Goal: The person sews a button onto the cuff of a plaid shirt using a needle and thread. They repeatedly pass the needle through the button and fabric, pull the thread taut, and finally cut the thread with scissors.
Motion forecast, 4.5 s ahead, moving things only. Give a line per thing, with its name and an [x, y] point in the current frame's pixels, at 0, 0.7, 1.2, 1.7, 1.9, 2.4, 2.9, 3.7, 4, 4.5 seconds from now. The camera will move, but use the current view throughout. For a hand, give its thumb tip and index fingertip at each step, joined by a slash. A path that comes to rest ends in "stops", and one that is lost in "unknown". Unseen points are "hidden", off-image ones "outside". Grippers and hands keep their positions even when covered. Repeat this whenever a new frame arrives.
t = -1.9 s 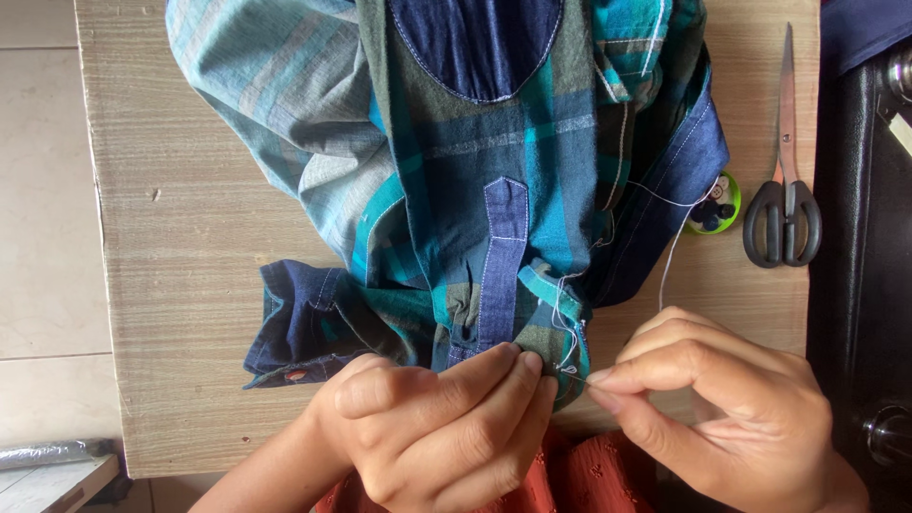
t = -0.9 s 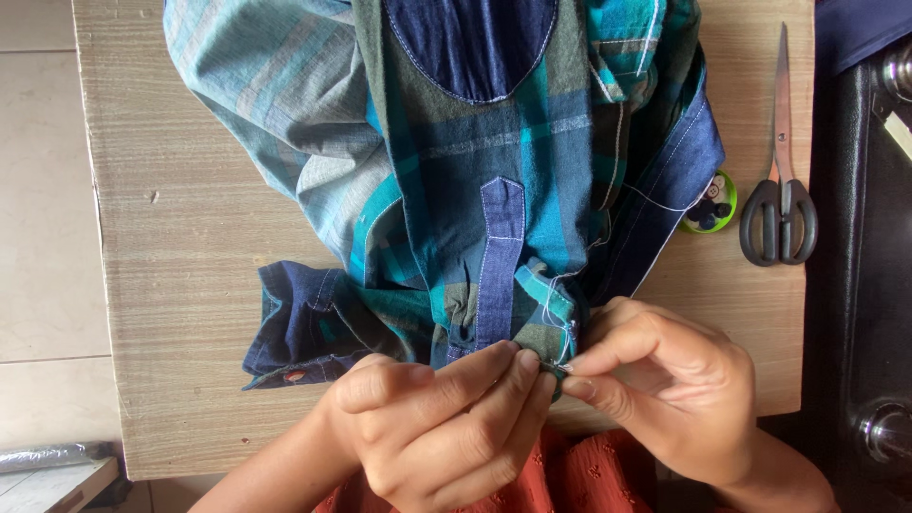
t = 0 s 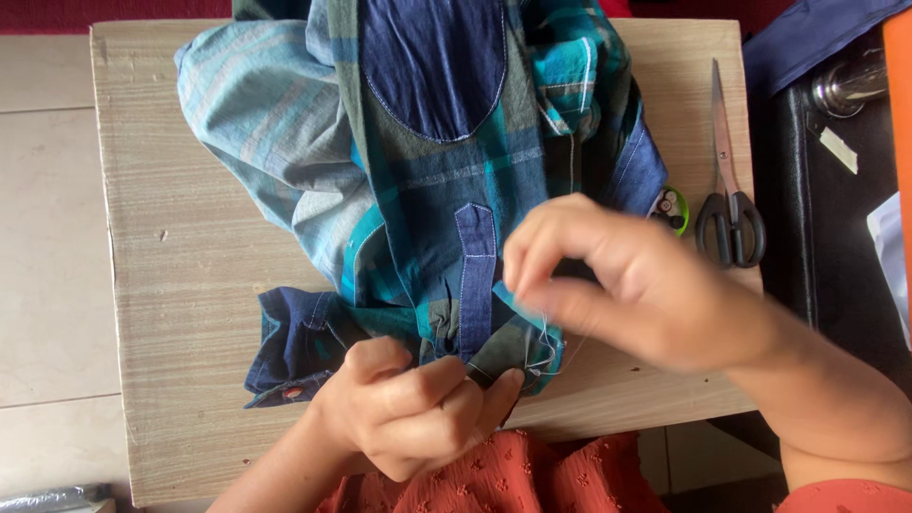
needle with white thread: [519, 305] [585, 292] [823, 119] [530, 353] [548, 339] [556, 353] [552, 356] stops
left hand: [483, 375]/[517, 376] [497, 391]/[511, 371] [496, 378]/[502, 380] [494, 378]/[498, 378] [496, 378]/[500, 374] [507, 382]/[504, 375] [500, 383]/[500, 368] [501, 381]/[501, 366] stops
right hand: [555, 300]/[549, 291] [634, 330]/[619, 286] outside/[905, 17] [552, 374]/[543, 344] [579, 351]/[566, 301] [589, 368]/[586, 353] [571, 360]/[570, 344] [572, 365]/[567, 348] [576, 360]/[570, 346] [569, 358]/[564, 341]

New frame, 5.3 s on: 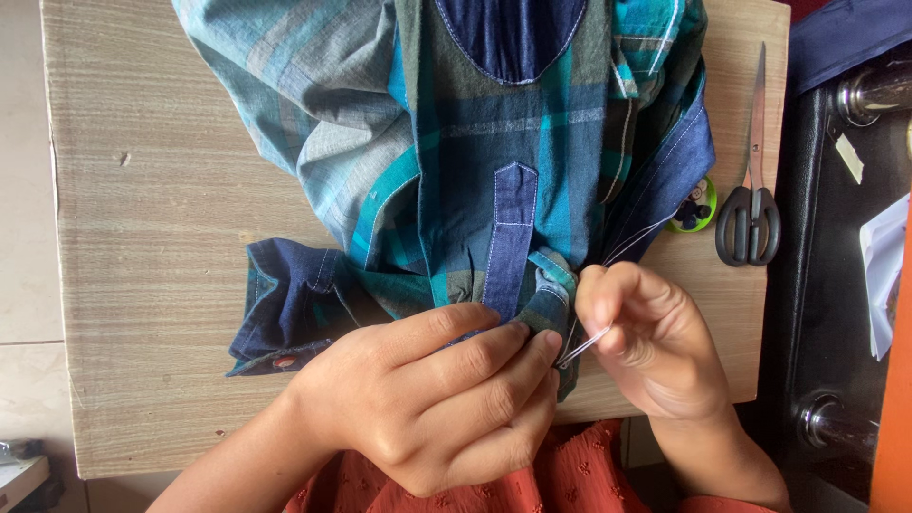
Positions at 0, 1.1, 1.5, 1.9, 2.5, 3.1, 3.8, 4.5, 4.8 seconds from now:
teal plaid shirt: [467, 162] [474, 154] [440, 150] [436, 161] [442, 160] [449, 159] [435, 160] stops
needle with white thread: [589, 343] [745, 264] [811, 230] [822, 214] [579, 303] [810, 215] [763, 180] [643, 294] [706, 268]
left hand: [536, 389]/[541, 378] [628, 438]/[589, 385] [596, 406]/[584, 322] [524, 366]/[524, 339] [532, 359]/[533, 328] [549, 389]/[549, 345] [566, 356]/[544, 324] [567, 366]/[547, 320] [571, 360]/[549, 317]

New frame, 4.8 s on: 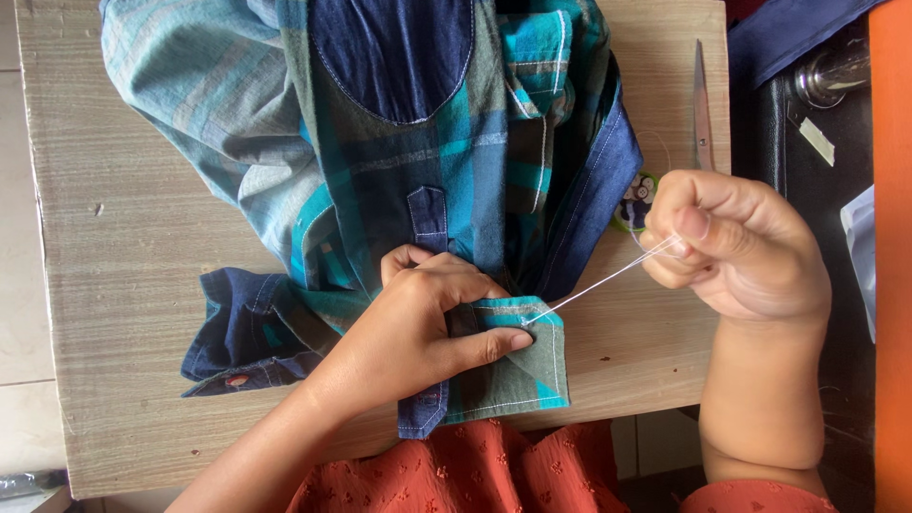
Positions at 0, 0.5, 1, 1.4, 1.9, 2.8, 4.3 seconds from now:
needle with white thread: [648, 254] [716, 200] [540, 298] [537, 301] [537, 281] [542, 298] [588, 234]
black-handled scissors: [703, 150] [703, 150] [703, 150] [703, 150] [703, 150] [703, 150] [703, 179]
left hand: [522, 354]/[507, 316] [517, 330]/[507, 308] [516, 329]/[502, 303] [514, 331]/[503, 309] [513, 312]/[503, 296] [518, 316]/[512, 299] [560, 258]/[548, 260]
right hand: [698, 218]/[692, 252] [808, 147]/[799, 191] [543, 321]/[543, 280] [548, 303]/[552, 288] [546, 280]/[554, 267] [552, 296]/[556, 280] [687, 243]/[724, 219]

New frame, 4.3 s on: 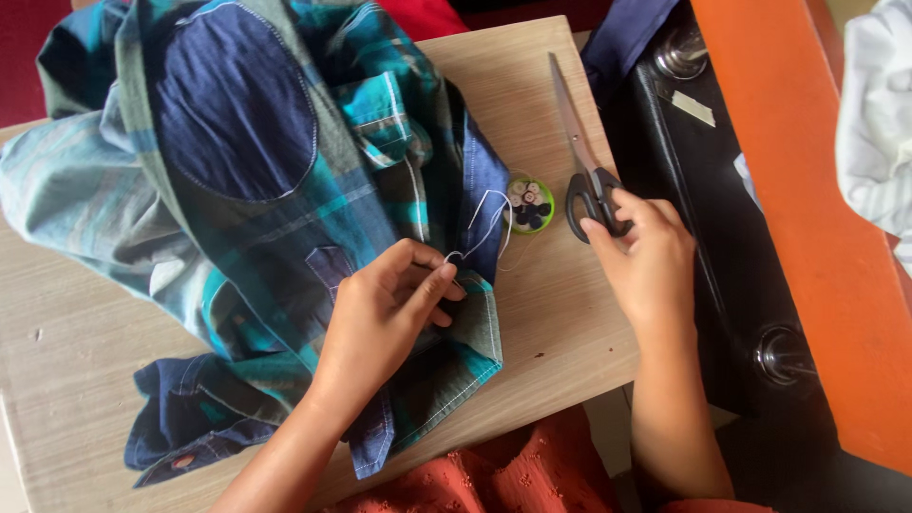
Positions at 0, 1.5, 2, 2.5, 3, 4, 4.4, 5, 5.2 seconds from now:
needle with white thread: [473, 242] [466, 234] [469, 232] [471, 228] [475, 224] [467, 234] [519, 237] [584, 241] [580, 238]
black-handled scissors: [587, 164] [542, 393] [502, 358] [493, 345] [491, 338] [609, 218] [589, 193] [597, 187] [597, 187]
left hand: [450, 270]/[447, 273] [442, 267]/[442, 265] [451, 276]/[450, 269] [451, 281]/[450, 276] [452, 281]/[452, 276] [443, 280]/[440, 283] [524, 293]/[508, 280] [613, 234]/[599, 222] [596, 233]/[583, 227]
right hand: [584, 226]/[610, 196] [646, 451]/[574, 478] [573, 384]/[518, 453] [556, 372]/[508, 437] [548, 368]/[504, 426] [587, 266]/[618, 267] [585, 246]/[619, 242] [630, 287]/[665, 245] [585, 277]/[612, 245]

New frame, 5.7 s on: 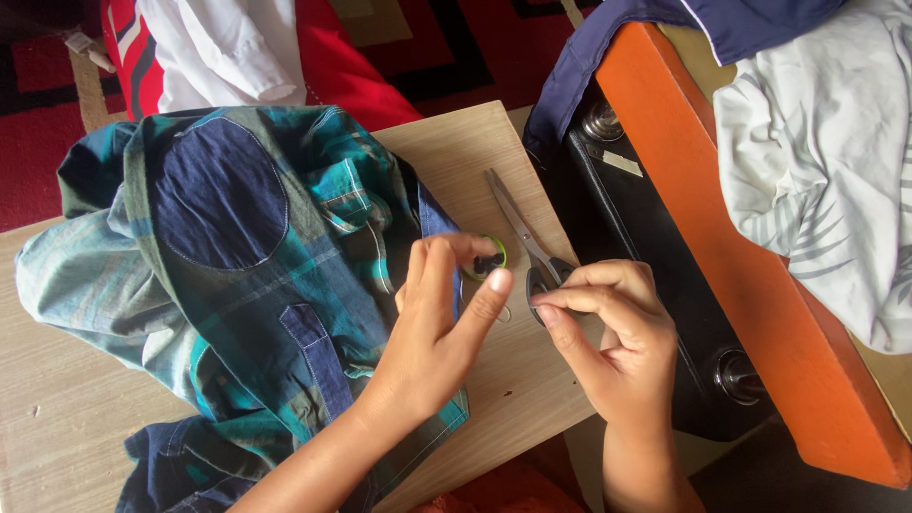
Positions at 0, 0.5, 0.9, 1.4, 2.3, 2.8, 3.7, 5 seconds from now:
left hand: [513, 284]/[499, 259] [524, 317]/[527, 313] [516, 312]/[527, 306] [485, 320]/[505, 295] [506, 321]/[501, 316] [504, 319]/[499, 324] [509, 323]/[510, 306] [506, 326]/[495, 315]
right hand: [540, 311]/[544, 297] [543, 307]/[550, 297] [524, 304]/[538, 295] [524, 307]/[531, 302] [520, 314]/[525, 309] [512, 329]/[522, 305] [526, 319]/[528, 316] [521, 333]/[535, 314]

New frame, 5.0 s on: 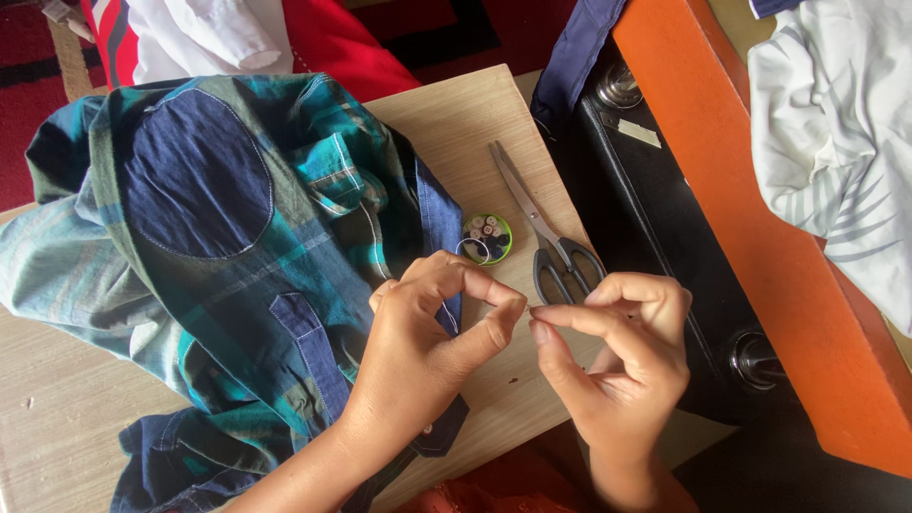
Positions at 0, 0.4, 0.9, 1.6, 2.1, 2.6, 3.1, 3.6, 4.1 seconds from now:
left hand: [516, 319]/[504, 307] [524, 323]/[512, 315] [534, 317]/[529, 291] [525, 308]/[522, 308] [524, 316]/[522, 311] [520, 318]/[520, 306] [524, 326]/[524, 314] [520, 309]/[524, 299] [506, 318]/[515, 298]
right hand: [531, 326]/[548, 306] [530, 320]/[550, 302] [549, 316]/[558, 309] [563, 318]/[569, 274] [566, 307]/[565, 295] [557, 330]/[577, 290] [539, 320]/[555, 305] [530, 300]/[542, 297] [534, 312]/[540, 305]

